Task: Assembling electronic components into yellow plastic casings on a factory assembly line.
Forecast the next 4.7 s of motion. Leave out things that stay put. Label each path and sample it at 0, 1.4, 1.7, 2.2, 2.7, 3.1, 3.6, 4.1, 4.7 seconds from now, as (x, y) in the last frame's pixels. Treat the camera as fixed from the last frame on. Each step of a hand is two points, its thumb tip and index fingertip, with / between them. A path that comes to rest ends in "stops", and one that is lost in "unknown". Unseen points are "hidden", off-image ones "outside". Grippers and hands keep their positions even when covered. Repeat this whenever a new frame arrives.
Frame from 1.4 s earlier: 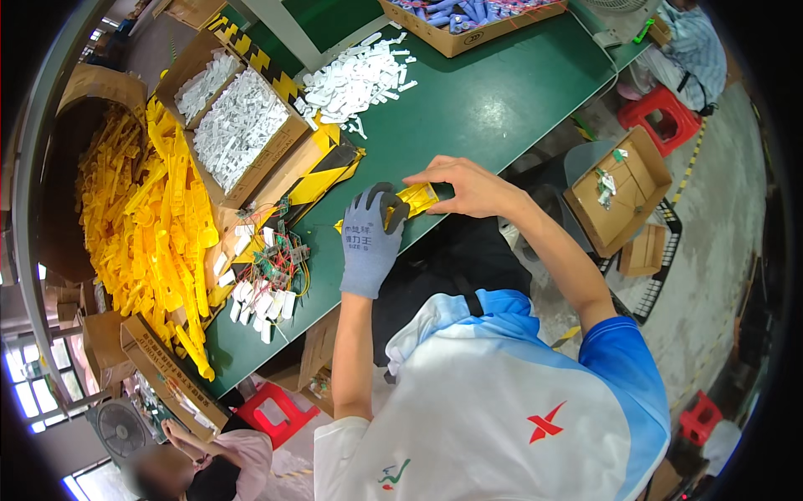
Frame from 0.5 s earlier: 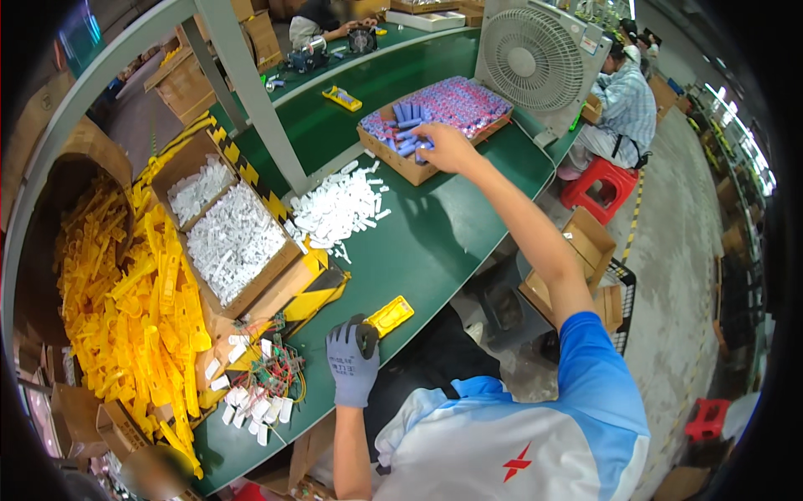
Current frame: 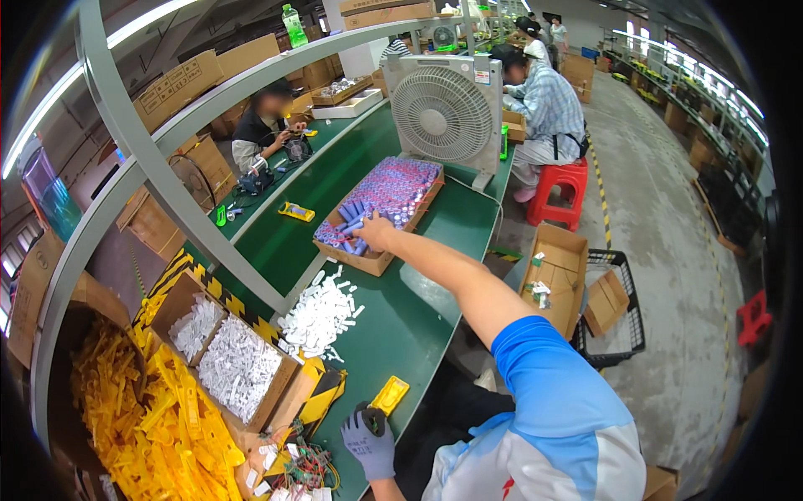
handful of purple batteries: (360, 233) (416, 283) stops
handful of purple batteries: (348, 223) (348, 223) (346, 227) (345, 232) (359, 216) (398, 281) (403, 281) stops
purple battery with wires: hidden (421, 325) (421, 325) (421, 325) (421, 325) (421, 325) (421, 325) (416, 323) (377, 393)
left hand: (377, 413)/(373, 413) (387, 410)/(375, 404) (390, 407)/(377, 401) (389, 407)/(377, 401) (389, 408)/(377, 403) (386, 407)/(376, 402) (384, 407)/(373, 402) (380, 407)/(373, 402) (385, 405)/(369, 394)
right hand: (368, 246)/(355, 235) (372, 228)/(360, 206) (354, 237)/(326, 220) (347, 239)/(330, 234) (361, 229)/(356, 211) (402, 292)/(393, 276) (421, 300)/(406, 274) (423, 326)/(432, 313) (391, 390)/(375, 385)

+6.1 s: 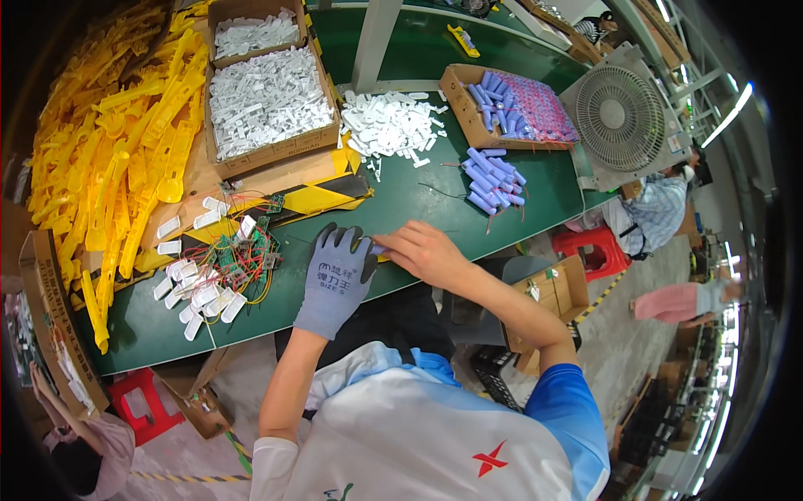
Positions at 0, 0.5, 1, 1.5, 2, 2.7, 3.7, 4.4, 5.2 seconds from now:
yellow plastic casing: (366, 253) (365, 251) (363, 252) (365, 252) (361, 251) (425, 200) (387, 26) (399, 24) (399, 24)
purple battery with wires: (380, 248) (382, 247) (384, 248) (385, 248) (385, 247) (444, 211) hidden hidden hidden
small white plastic piece: hidden (420, 159) (433, 196) (413, 245) (409, 244) hidden hidden hidden hidden
green circuit board with wired white LED module: hidden hidden hidden hidden hidden hidden (263, 214) (311, 194) (384, 197)
left hand: (371, 262)/(369, 240) (369, 262)/(365, 243) (370, 262)/(365, 243) (372, 262)/(367, 243) (373, 261)/(367, 243) (373, 286)/(372, 251) (377, 299)/(374, 270) (379, 285)/(368, 261) (230, 231)/(216, 215)
right hand: (391, 255)/(380, 238) (427, 162)/(430, 161) (441, 190)/(444, 189) (410, 241)/(414, 235) (414, 248)/(413, 237) (457, 235)/(470, 230) (392, 38)/(406, 35) (294, 208)/(289, 180) (376, 195)/(389, 185)

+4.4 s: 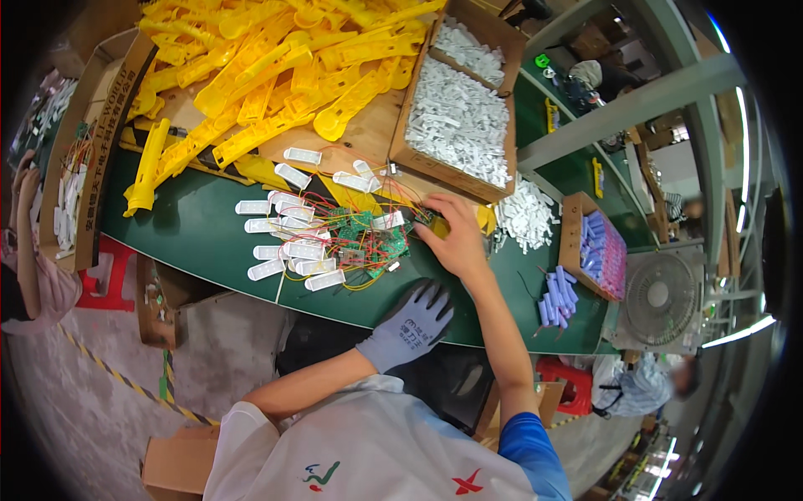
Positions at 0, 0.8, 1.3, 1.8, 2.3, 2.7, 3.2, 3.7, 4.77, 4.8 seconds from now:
green circuit board with wired white LED module: (424, 217) (472, 257) (454, 258) (449, 263) (461, 284) (437, 339) (418, 304) (428, 312) (419, 321) (420, 319)
yellow plastic casing: hidden hidden (314, 98) (464, 273) (466, 308) (470, 298) (481, 252) (459, 227) (457, 233) (455, 242)
left hand: (445, 331)/(448, 307) (384, 213)/(386, 190) (315, 104)/(310, 96) (419, 289)/(447, 290) (404, 291)/(416, 281) (438, 243)/(437, 213) (489, 269)/(486, 246) (471, 247)/(463, 220) (451, 271)/(449, 214) (446, 281)/(443, 218)
right hand: (425, 226)/(437, 201) (487, 260)/(498, 258) (498, 272)/(496, 268) (506, 283)/(510, 283) (518, 301)/(516, 288) (516, 322)/(503, 300) (474, 326)/(480, 300) (465, 340)/(488, 313) (475, 333)/(470, 334) (477, 327)/(469, 332)

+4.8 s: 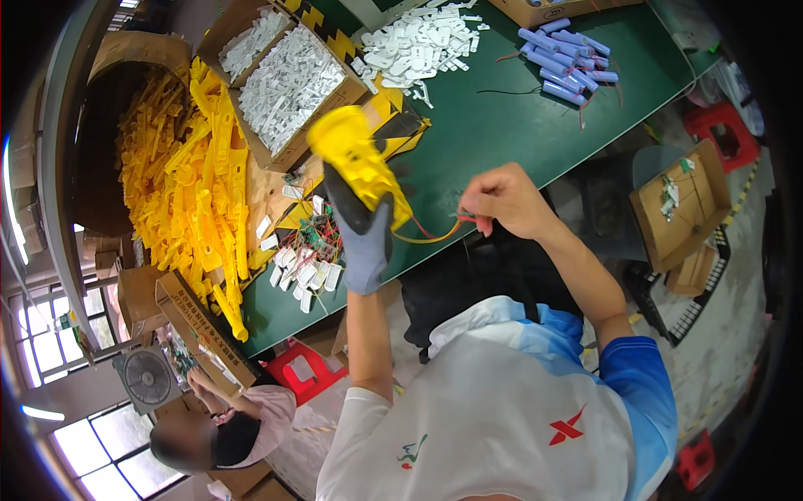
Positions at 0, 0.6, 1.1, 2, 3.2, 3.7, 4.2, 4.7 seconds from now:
green circuit board with wired white LED module: (468, 219) (447, 192) (448, 189) (436, 177) (423, 181) (427, 183) (430, 188) (428, 181)
yellow plastic casing: (360, 169) (427, 186) (428, 186) (430, 193) (427, 198) (433, 198) (438, 200) (434, 194)
left hand: (387, 201)/(333, 168) (442, 209)/(417, 168) (436, 190)/(423, 178) (406, 186)/(425, 168) (407, 186)/(420, 177) (428, 182)/(433, 172) (433, 192)/(429, 178) (426, 184)/(426, 166)
right hand: (461, 205)/(464, 213) (436, 164)/(472, 200) (452, 180)/(451, 186) (450, 175)/(447, 172) (436, 181)/(431, 171) (439, 180)/(437, 170) (443, 190)/(436, 172) (459, 81)/(450, 69)

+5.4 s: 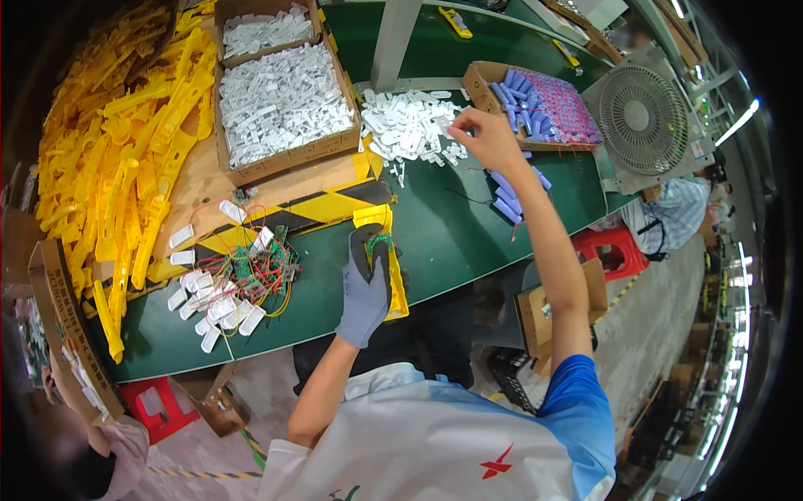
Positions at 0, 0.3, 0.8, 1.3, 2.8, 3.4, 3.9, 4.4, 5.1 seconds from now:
green circuit board with wired white LED module: (379, 244) (397, 243) (402, 243) (402, 241) (408, 247) (371, 228) (393, 235) hidden hidden
yellow plastic casing: (383, 262) (394, 256) (398, 258) (399, 257) (403, 261) (379, 240) (408, 249) (425, 252) (426, 249)
small white plastic piece: (449, 130) (411, 245) (411, 245) (412, 243) (414, 248) (376, 219) (396, 229) hidden hidden
left hand: (385, 247)/(382, 232) (395, 253)/(390, 232) (401, 251)/(392, 229) (404, 248)/(398, 232) (404, 256)/(404, 242) (379, 229)/(335, 202) (395, 237)/(380, 202) (436, 269)/(453, 237) (412, 251)/(420, 242)
right hand: (449, 140)/(455, 138) (416, 253)/(414, 243) (411, 260)/(406, 243) (413, 260)/(409, 230) (418, 262)/(415, 238) (400, 292)/(408, 233) (437, 289)/(429, 247) (451, 275)/(450, 243) (455, 267)/(452, 239)

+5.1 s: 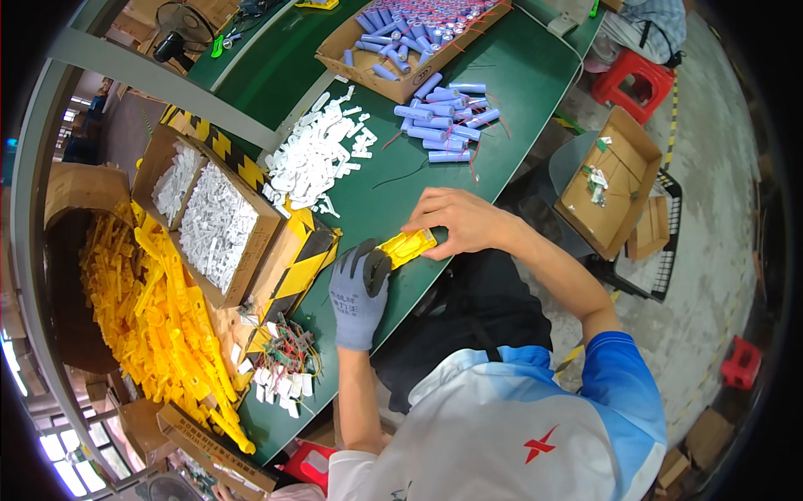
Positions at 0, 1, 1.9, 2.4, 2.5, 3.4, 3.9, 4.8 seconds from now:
yellow plastic casing: (389, 257) (383, 260) (383, 269) stops
purple battery with wires: (449, 157) (399, 249) (395, 260) (390, 267) (384, 268) stops
small white plastic piece: hidden hidden hidden hidden hidden (367, 130) (434, 204) (422, 242)
left hand: (382, 265)/(379, 255) (391, 267)/(380, 246) (384, 278)/(376, 269) stops
right hand: (430, 252)/(407, 231) (417, 247)/(414, 238) (418, 257)/(399, 249) (413, 263)/(400, 255) (407, 265)/(397, 259) (371, 128)/(374, 123) (429, 190)/(434, 186) (425, 247)/(413, 233)

